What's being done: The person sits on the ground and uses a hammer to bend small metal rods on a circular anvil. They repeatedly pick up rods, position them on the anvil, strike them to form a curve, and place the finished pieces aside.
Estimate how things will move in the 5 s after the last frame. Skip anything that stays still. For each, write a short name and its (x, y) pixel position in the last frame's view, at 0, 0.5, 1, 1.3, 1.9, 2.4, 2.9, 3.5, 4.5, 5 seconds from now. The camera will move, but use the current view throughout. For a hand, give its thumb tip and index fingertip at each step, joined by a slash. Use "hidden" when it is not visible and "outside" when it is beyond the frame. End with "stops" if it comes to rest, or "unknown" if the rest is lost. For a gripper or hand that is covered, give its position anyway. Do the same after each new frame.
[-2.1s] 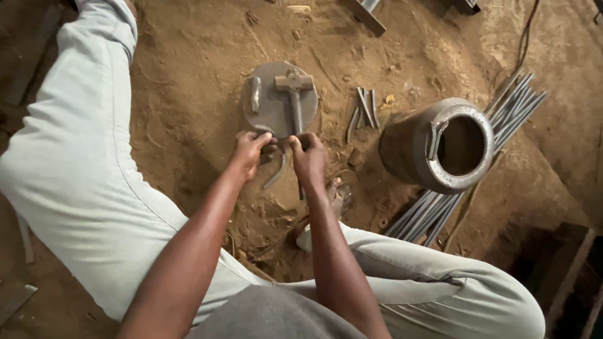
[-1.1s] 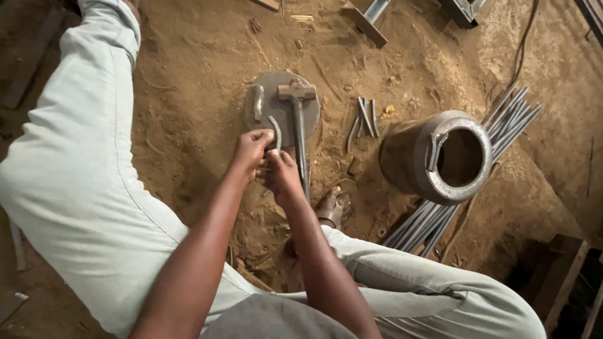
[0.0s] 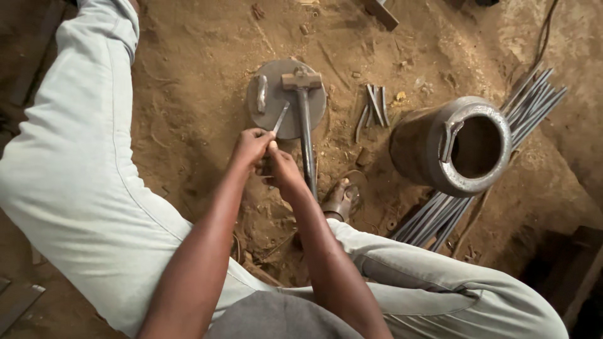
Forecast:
metal-handled hammer: (304, 111) (305, 106) (300, 102) (317, 117) (317, 117) (317, 117) (317, 117) (317, 117) (319, 108) (317, 107)
short curved metal rod: (280, 121) (274, 116) (281, 119) (281, 119) (304, 135) (315, 168) (324, 170) (338, 172) (282, 113) (278, 113)
left hand: (272, 133)/(271, 140) (256, 115)/(258, 124) (262, 129)/(244, 131) (253, 119)/(241, 126) (270, 136)/(272, 155) (279, 143)/(273, 161) (303, 156)/(301, 161) (290, 141)/(291, 147) (273, 97)/(264, 106) (282, 98)/(274, 102)
right hand: (272, 144)/(261, 156) (300, 142)/(306, 146) (302, 131)/(318, 128) (281, 161)/(285, 162) (290, 170)/(297, 166) (288, 173)/(293, 166) (296, 178)/(297, 166) (318, 149)/(318, 145) (316, 152)/(320, 152) (313, 144)/(308, 142)

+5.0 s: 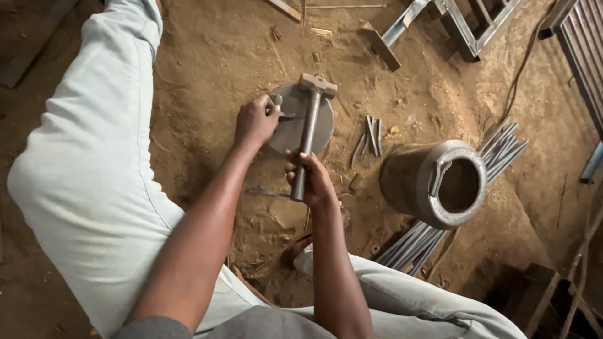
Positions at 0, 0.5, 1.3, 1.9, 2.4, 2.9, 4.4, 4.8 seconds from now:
metal-handled hammer: (312, 120) (332, 119) (350, 135) (380, 126) (346, 124) (333, 128) (370, 134) (339, 132)
short curved metal rod: (285, 116) (294, 123) (296, 122) (296, 118) (292, 115) (299, 120) stops
left hand: (280, 105)/(272, 108) (289, 136)/(281, 140) (289, 140)/(289, 140) (288, 140)/(289, 139) (286, 139)/(287, 137) (291, 141)/(291, 143) (294, 140)/(287, 141) (285, 140)/(289, 135)
right hand: (305, 154)/(300, 152) (323, 147)/(319, 150) (330, 155)/(337, 149) (359, 151)/(355, 151) (338, 150)/(333, 157) (324, 150)/(321, 155) (357, 153)/(345, 155) (330, 148)/(322, 160)

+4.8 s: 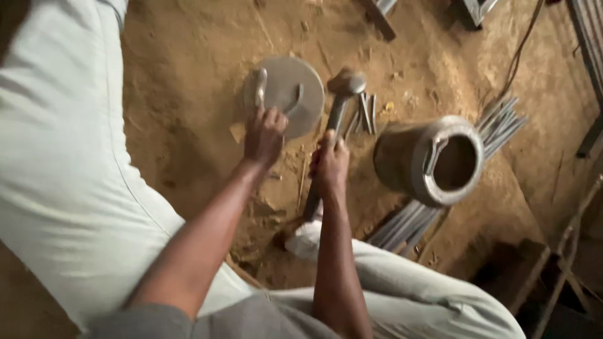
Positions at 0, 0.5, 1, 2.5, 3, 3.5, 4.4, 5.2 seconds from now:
metal-handled hammer: (336, 114) (325, 128) (320, 128) (303, 110) (311, 100) (323, 110) stops
short curved metal rod: (297, 103) (298, 110) (295, 104) hidden (262, 133) (260, 127) (315, 138) (284, 127)
left hand: (278, 122)/(282, 116) (279, 124)/(279, 118) (281, 120)/(278, 121) (279, 113)/(276, 105) (258, 147)/(254, 152) (255, 155)/(257, 152) (274, 176)/(274, 167) (260, 114)/(253, 105)
right hand: (326, 132)/(317, 144) (319, 137)/(313, 151) (316, 140)/(305, 154) (301, 131)/(299, 144) (305, 130)/(320, 119) (261, 134)/(262, 123) (338, 117)/(342, 111) (282, 131)/(289, 125)

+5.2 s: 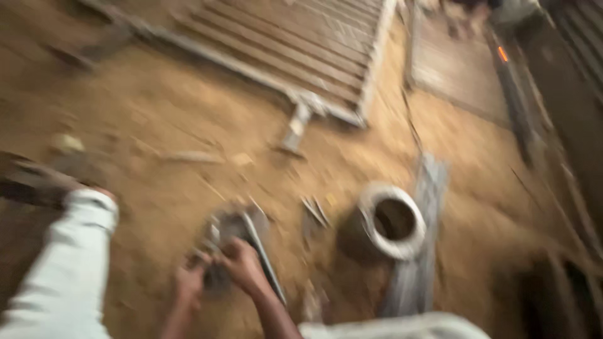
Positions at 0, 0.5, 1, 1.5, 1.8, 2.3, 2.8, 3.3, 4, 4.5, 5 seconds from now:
short curved metal rod: (225, 255) (214, 257) (211, 242) (215, 239) (218, 238) (215, 241) (207, 235) (220, 232) stops
short curved metal rod: hidden hidden (189, 236) (188, 232) (192, 234) (201, 244) (195, 241) (213, 238) stops
left hand: (208, 255)/(203, 251) (225, 256)/(226, 256) (201, 232)/(197, 232) (201, 230)/(197, 229) (207, 232)/(198, 234) (207, 233)/(200, 227) (189, 222)/(183, 225) (198, 228)/(201, 228) (197, 231)/(200, 229) (194, 230)/(198, 230) (191, 231)/(196, 232)
right hand: (214, 257)/(221, 251) (222, 266)/(225, 255) (219, 255)/(221, 237) (216, 251)/(222, 239) (219, 251)/(224, 244) (220, 252)/(222, 247) (222, 243)/(223, 237) (240, 230)/(241, 226) (245, 221)/(245, 219) stops

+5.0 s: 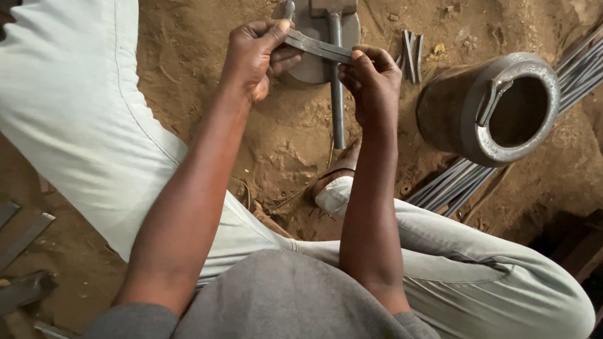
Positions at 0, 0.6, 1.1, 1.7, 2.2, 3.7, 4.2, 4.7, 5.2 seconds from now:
short curved metal rod: (318, 44) (328, 21) outside (340, 7) (366, 54) (385, 41) (383, 41) outside outside
short curved metal rod: (317, 51) (325, 28) (309, 0) (332, 15) (355, 53) (372, 42) (367, 43) (334, 4) outside
left hand: (285, 24)/(289, 29) (287, 12)/(291, 1) outside (309, 6)/outside (372, 32)/outside (392, 1)/outside outside outside outside
right hand: (358, 52)/(357, 49) (365, 51)/(369, 43) (338, 78)/(356, 70) (349, 79)/(373, 72) (350, 85)/(369, 64) (372, 87)/(388, 72) (372, 86)/(387, 68) (449, 89)/(388, 43) (462, 73)/(404, 26)

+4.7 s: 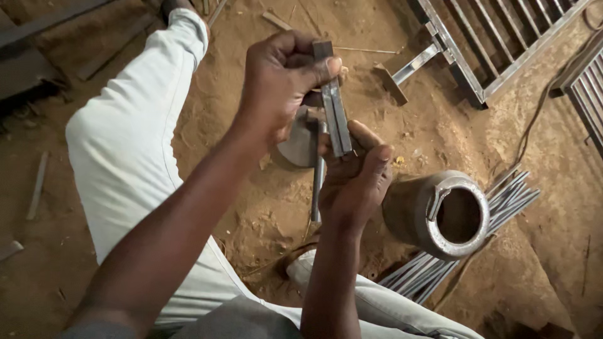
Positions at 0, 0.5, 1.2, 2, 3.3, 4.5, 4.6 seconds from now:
metal-handled hammer: (319, 165) (319, 165) (319, 165) (319, 165) (319, 165) (344, 109) (352, 104)
short curved metal rod: (336, 102) (330, 96) (321, 91) (325, 101) (337, 160) (316, 136) (314, 140)
short curved metal rod: (328, 104) (322, 98) (315, 93) (318, 103) (274, 195) hidden hidden
left hand: (336, 62)/(328, 51) (325, 59)/(318, 56) (312, 56)/(317, 64) (323, 62)/(316, 53) (279, 172)/(278, 170) (301, 143)/(304, 141) (303, 143)/(306, 141)
right hand: (391, 153)/(357, 127) (398, 146)/(366, 120) (359, 130)/(357, 112) (355, 122)/(332, 109) (329, 151)/(333, 152) (327, 161)/(329, 165) (347, 154)/(346, 158)

